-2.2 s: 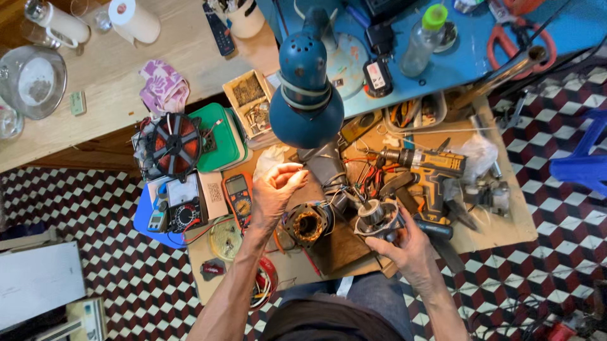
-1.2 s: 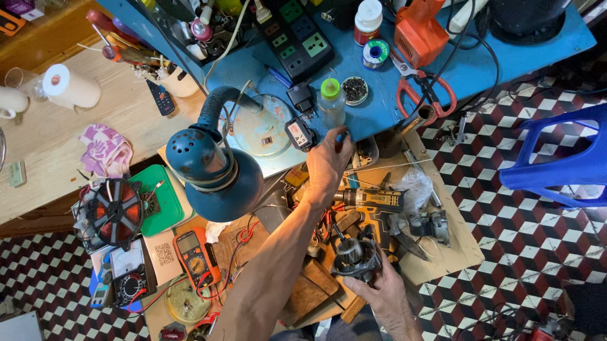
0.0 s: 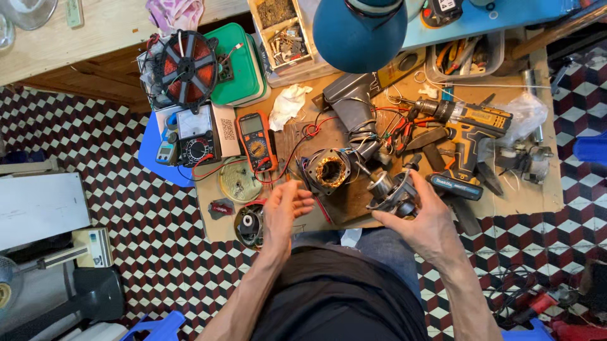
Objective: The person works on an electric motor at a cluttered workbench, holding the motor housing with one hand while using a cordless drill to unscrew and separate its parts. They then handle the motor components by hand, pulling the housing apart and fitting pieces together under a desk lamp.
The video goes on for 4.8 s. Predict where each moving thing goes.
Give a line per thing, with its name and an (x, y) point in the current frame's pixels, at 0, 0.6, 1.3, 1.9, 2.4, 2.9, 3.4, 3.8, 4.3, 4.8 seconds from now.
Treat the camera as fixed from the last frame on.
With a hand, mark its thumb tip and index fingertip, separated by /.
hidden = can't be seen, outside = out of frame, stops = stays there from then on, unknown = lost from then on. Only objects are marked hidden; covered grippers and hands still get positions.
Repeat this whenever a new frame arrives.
metal motor end housing: (396, 194) (380, 205) (379, 203) (365, 196) (372, 198) (388, 199) (390, 197) (394, 197) (398, 198) (393, 187)
motor rotor with steel shaft: (380, 183) (363, 194) (361, 193) (354, 189) (358, 189) (373, 187) (378, 187) (380, 187) (376, 189) (363, 170)
left hand: (291, 182)/(301, 183) (347, 210)/(349, 192) (339, 204)/(348, 194) (304, 193)/(311, 193) (326, 195)/(339, 192) (339, 177)/(347, 167) (346, 180)/(357, 172) (360, 187)/(365, 179) (375, 205)/(375, 179) (359, 181)/(365, 167)
right hand: (377, 216)/(410, 169) (360, 224)/(391, 177) (356, 224)/(391, 175) (356, 214)/(379, 169) (357, 220)/(385, 170) (369, 221)/(403, 172) (376, 223)/(397, 176) (377, 224)/(407, 175) (377, 226)/(403, 176) (372, 215)/(406, 165)

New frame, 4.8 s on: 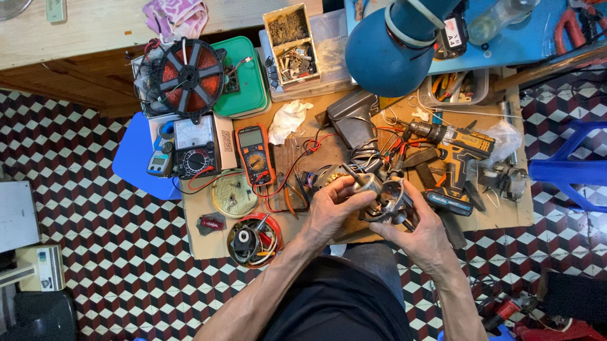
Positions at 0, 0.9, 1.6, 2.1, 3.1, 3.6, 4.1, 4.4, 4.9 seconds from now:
metal motor end housing: (393, 203) (397, 199) (379, 200) (390, 187) (381, 185) stops
motor rotor with steel shaft: (367, 186) (330, 140) (321, 129) (341, 126) (362, 121) (360, 121) stops
left hand: (366, 197)/(368, 183) (328, 145)/(326, 138) (315, 132)/(323, 132) (334, 130)/(339, 127) (355, 126)/(362, 124) (353, 125)/(360, 121) (353, 124)/(361, 121) (353, 125)/(360, 123) (353, 126)/(355, 127)
right hand: (376, 229)/(404, 182) (393, 217)/(407, 179) (365, 213)/(390, 190) (378, 186)/(405, 165) (376, 140)/(380, 124) (377, 137)/(380, 125) (378, 139)/(385, 127) stops

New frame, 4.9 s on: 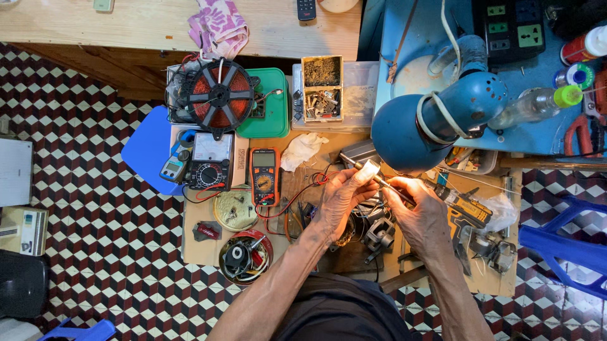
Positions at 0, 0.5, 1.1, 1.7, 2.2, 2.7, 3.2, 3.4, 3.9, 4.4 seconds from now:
motor rotor with steel shaft: (368, 171) (365, 172) (363, 174) (368, 175) (369, 176) (374, 179) (375, 180) (376, 181) (371, 179) (370, 176)
left hand: (364, 174)/(365, 173) (360, 174)/(366, 174) (358, 174)/(366, 178) (362, 177)/(365, 174) (363, 178)/(368, 174) (372, 183)/(373, 176) (373, 183)/(373, 175) (375, 184)/(373, 174) (369, 180)/(371, 178) (364, 178)/(371, 175)

